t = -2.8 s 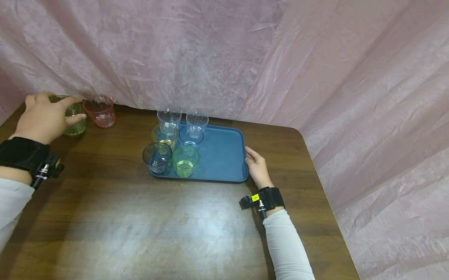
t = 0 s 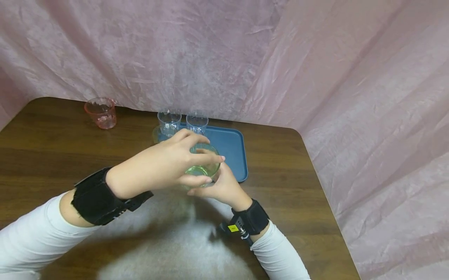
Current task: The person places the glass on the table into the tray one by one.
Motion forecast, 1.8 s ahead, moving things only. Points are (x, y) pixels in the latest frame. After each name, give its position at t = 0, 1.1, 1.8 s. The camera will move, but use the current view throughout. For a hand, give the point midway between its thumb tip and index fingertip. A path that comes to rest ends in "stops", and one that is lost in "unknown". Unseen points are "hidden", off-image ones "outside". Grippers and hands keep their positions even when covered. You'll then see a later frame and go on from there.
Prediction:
light green glass: hidden (230, 134) (223, 121)

